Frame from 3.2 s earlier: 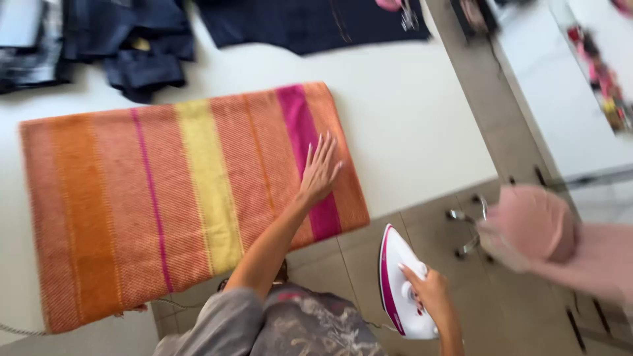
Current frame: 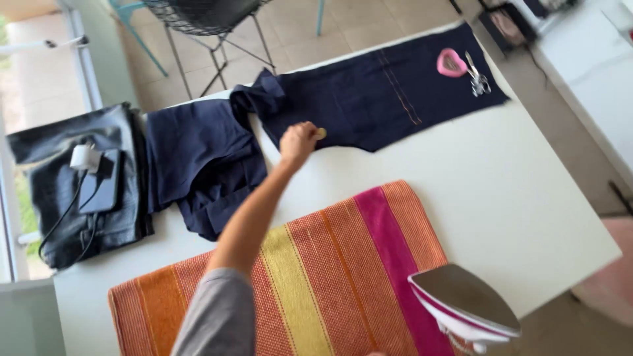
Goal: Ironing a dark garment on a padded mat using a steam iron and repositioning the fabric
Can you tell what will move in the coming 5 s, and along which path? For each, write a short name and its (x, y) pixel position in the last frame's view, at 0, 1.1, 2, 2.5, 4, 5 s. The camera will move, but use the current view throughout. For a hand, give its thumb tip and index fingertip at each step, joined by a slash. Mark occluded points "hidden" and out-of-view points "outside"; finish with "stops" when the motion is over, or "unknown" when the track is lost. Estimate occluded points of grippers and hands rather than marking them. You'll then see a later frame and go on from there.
curved navy garment piece: (220, 198) hidden outside outside hidden outside
gathered navy garment piece: (193, 143) hidden (186, 192) (221, 227) stops

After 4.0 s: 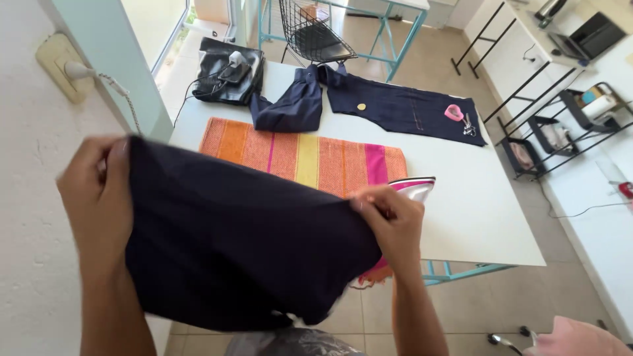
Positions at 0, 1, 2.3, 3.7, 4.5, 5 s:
white and pink steam iron: (413, 190) (413, 190) (354, 220) (338, 176) (321, 158) (323, 166)
curved navy garment piece: (247, 242) (291, 156) stops
left hand: (127, 136)/(140, 141) (325, 184)/(335, 174) (326, 195)/(342, 192) (309, 152)/(319, 143) (287, 150)/(280, 147) (286, 146)/(280, 146)
right hand: (348, 199)/(356, 188) (319, 202)/(333, 189) (353, 230)/(364, 232) (336, 178)/(347, 181) (318, 156)/(328, 158) (320, 161)/(329, 163)

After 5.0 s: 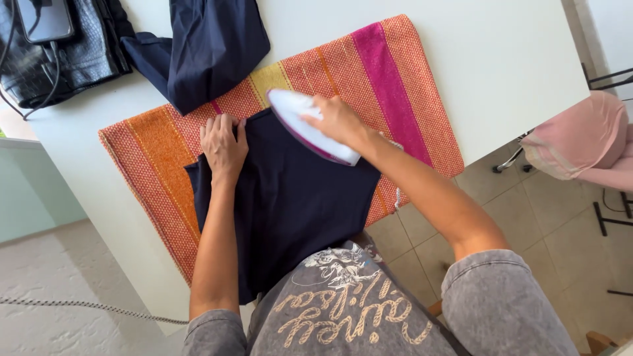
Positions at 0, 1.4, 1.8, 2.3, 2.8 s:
white and pink steam iron: (312, 126) (319, 124) (379, 159) (386, 166) (373, 166)
right hand: (303, 118)/(314, 109) (312, 118)/(327, 110) (375, 155)/(387, 150) (383, 162)/(397, 161) (371, 165)/(380, 152)

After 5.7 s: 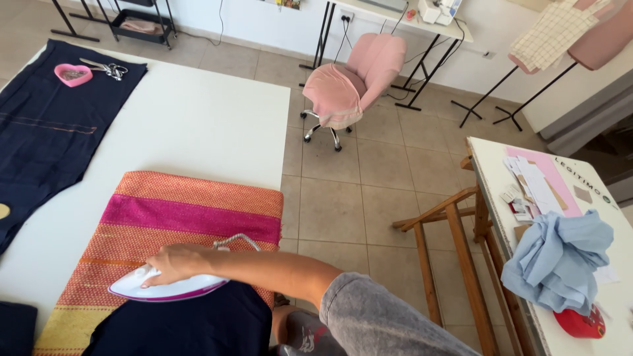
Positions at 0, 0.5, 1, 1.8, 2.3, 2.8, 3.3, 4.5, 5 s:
white and pink steam iron: (170, 281) (168, 285) (166, 284) (203, 264) (97, 330) outside outside outside (155, 284)
curved navy garment piece: (188, 324) (188, 324) (188, 324) (188, 324) outside outside outside outside outside
right hand: (145, 291)/(155, 273) (148, 296)/(157, 280) (146, 291)/(144, 274) (201, 266)/(204, 251) (85, 343)/(82, 323) outside/(55, 355) outside outside/(56, 350) (136, 287)/(149, 269)

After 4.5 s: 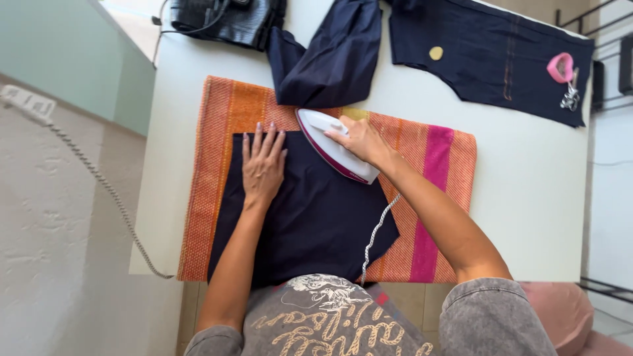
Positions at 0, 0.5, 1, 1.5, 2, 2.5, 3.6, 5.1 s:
white and pink steam iron: (335, 145) (382, 190) (392, 215) (350, 160) (344, 156) (370, 164) (365, 171) (273, 141)
left hand: (285, 150)/(284, 131) (287, 152)/(284, 130) (282, 151)/(280, 130) (246, 146)/(227, 130) (244, 147)/(228, 131) (245, 148)/(231, 132) (240, 149)/(230, 132) (211, 172)/(202, 161)
right hand: (326, 131)/(340, 132) (382, 178)/(392, 182) (392, 208)/(400, 209) (341, 152)/(353, 149) (337, 145)/(350, 144) (370, 150)/(378, 149) (364, 161)/(376, 162) (257, 130)/(277, 124)

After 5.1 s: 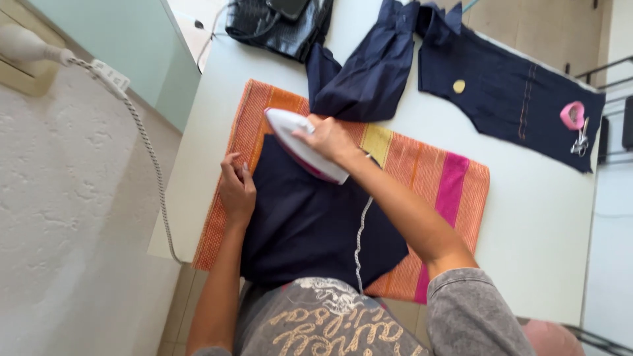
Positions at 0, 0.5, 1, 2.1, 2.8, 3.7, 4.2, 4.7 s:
white and pink steam iron: (305, 145) (390, 195) (411, 268) (291, 147) (320, 152) (456, 244) (476, 245) (476, 245)
curved navy garment piece: (312, 220) (312, 220) (312, 220) (312, 220) (312, 220) (313, 209) (297, 212) (308, 133)
left hand: (243, 166)/(237, 155) (248, 167)/(243, 153) (251, 169)/(251, 158) (244, 166)/(238, 153) (248, 166)/(241, 152) (283, 159)/(277, 160) (228, 181)/(221, 176) unknown
right hand: (292, 133)/(309, 130) (389, 183)/(399, 184) (410, 264)/(417, 263) (282, 145)/(295, 138) (312, 140)/(328, 138) (452, 221)/(475, 215) (398, 219)/(400, 221) (409, 257)/(411, 222)

